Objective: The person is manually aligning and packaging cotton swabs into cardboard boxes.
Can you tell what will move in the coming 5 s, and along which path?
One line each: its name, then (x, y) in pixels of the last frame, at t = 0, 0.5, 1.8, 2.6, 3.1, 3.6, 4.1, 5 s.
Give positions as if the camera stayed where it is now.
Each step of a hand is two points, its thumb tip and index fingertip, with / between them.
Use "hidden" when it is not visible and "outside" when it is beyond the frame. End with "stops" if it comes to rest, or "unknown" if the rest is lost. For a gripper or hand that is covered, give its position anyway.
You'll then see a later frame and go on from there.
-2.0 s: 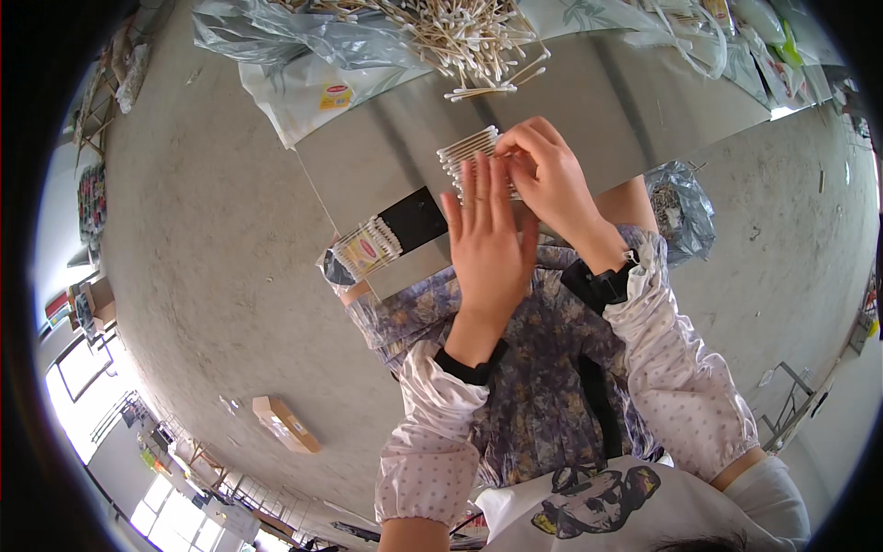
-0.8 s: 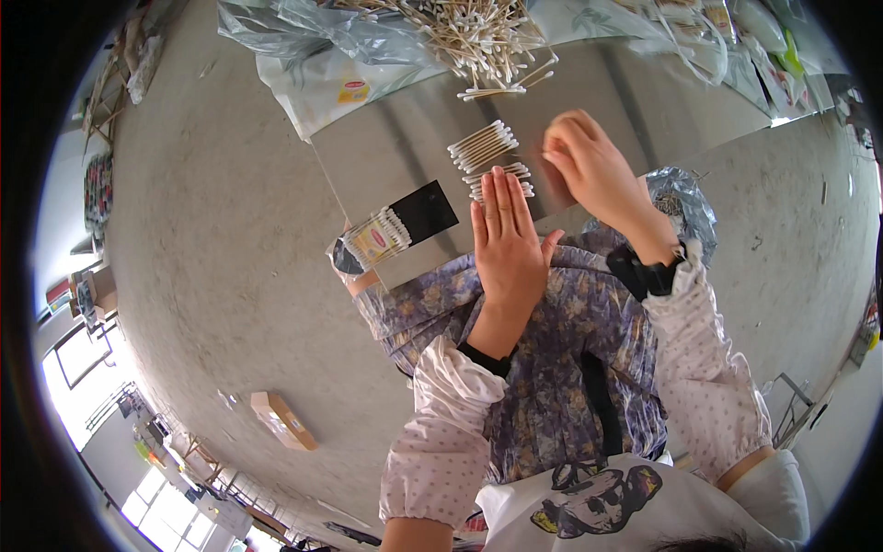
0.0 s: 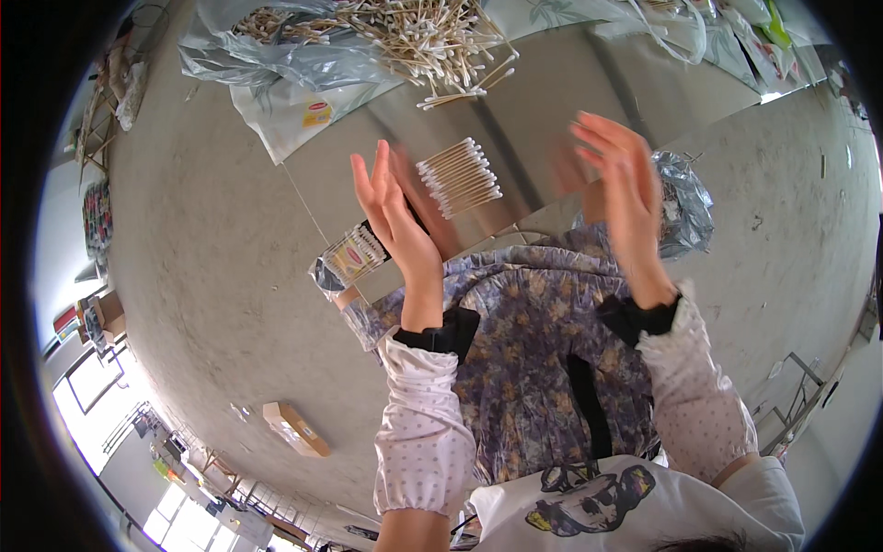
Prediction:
left hand: (395, 178)/(356, 154) (382, 177)/(369, 149) (527, 204)/(452, 143) stops
right hand: (611, 147)/(594, 118) (529, 105)/(501, 89) (508, 157)/(509, 168) (512, 147)/(505, 157) (511, 146)/(502, 157) (509, 146)/(501, 155) (511, 145)/(499, 151) (511, 146)/(491, 145)

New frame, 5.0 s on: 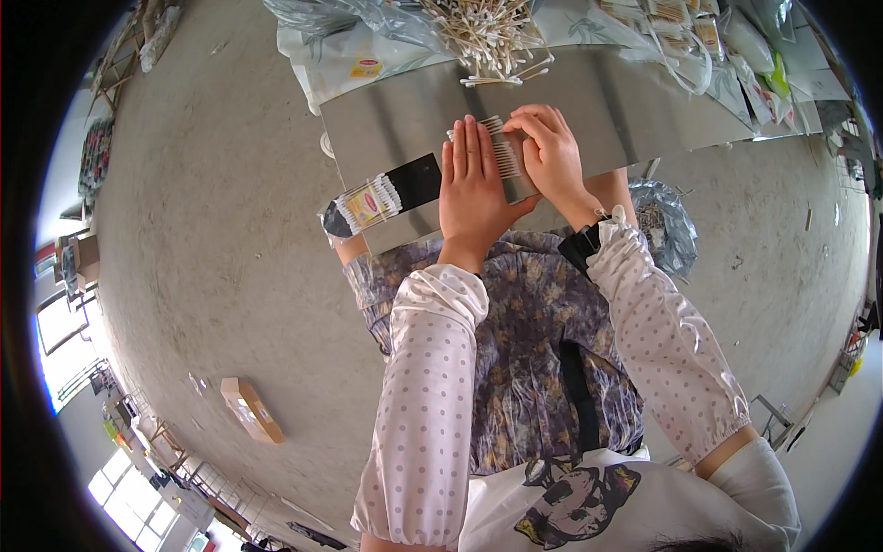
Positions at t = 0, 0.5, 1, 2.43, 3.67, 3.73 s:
row of cotton swabs: (491, 149) (499, 163) (488, 167) (429, 185) (400, 197) (399, 198)
small bunch of cotton swabs: hidden (479, 110) (492, 89) stops
left hand: (535, 195)/(481, 124) (544, 200)/(484, 127) (413, 190)/(392, 160) (385, 165)/(389, 134) (344, 181)/(361, 186) (343, 181)/(360, 183)
right hand: (530, 137)/(513, 131) (507, 106)/(505, 104) (494, 131)/(488, 95) (434, 144)/(421, 110) (409, 157)/(395, 123) (407, 158)/(392, 124)

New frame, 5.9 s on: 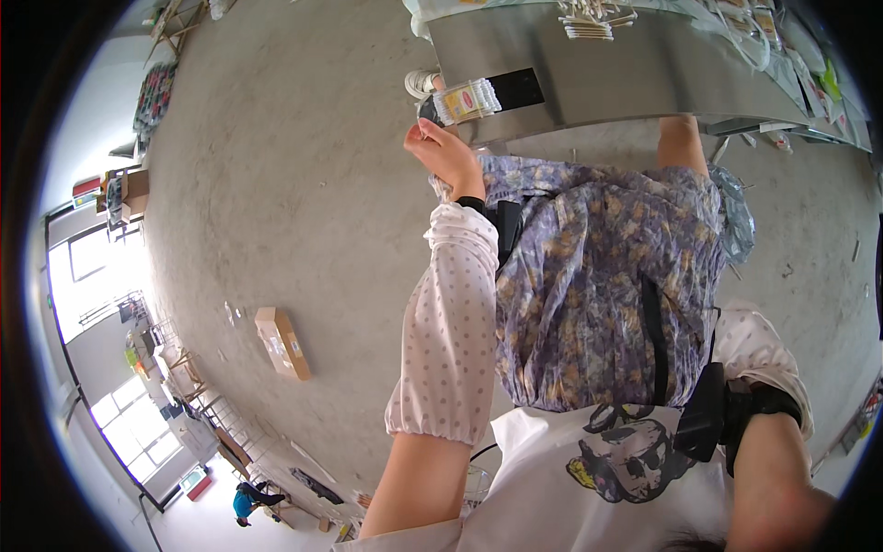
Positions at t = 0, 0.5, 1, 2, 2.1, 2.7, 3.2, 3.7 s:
single cotton swab: hidden hidden hidden hidden hidden (613, 47) (694, 141) hidden
left hand: (415, 119)/(416, 126) (411, 122)/(413, 128) (414, 119)/(416, 127) (551, 67)/(540, 40) (578, 61)/(576, 43) (619, 50)/(612, 43) (689, 130)/(689, 110) (679, 176)/(665, 175)

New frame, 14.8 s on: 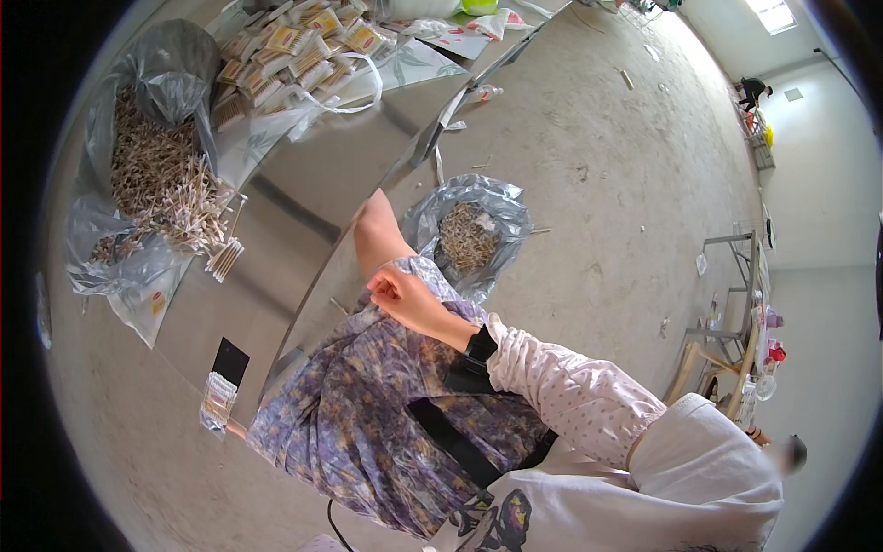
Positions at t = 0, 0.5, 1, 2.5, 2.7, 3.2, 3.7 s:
right hand: (374, 297)/(373, 290) (375, 296)/(375, 287) (376, 296)/(377, 288) (388, 279)/(385, 271) (402, 286)/(399, 279) (401, 305)/(398, 298) (394, 318)/(392, 311)

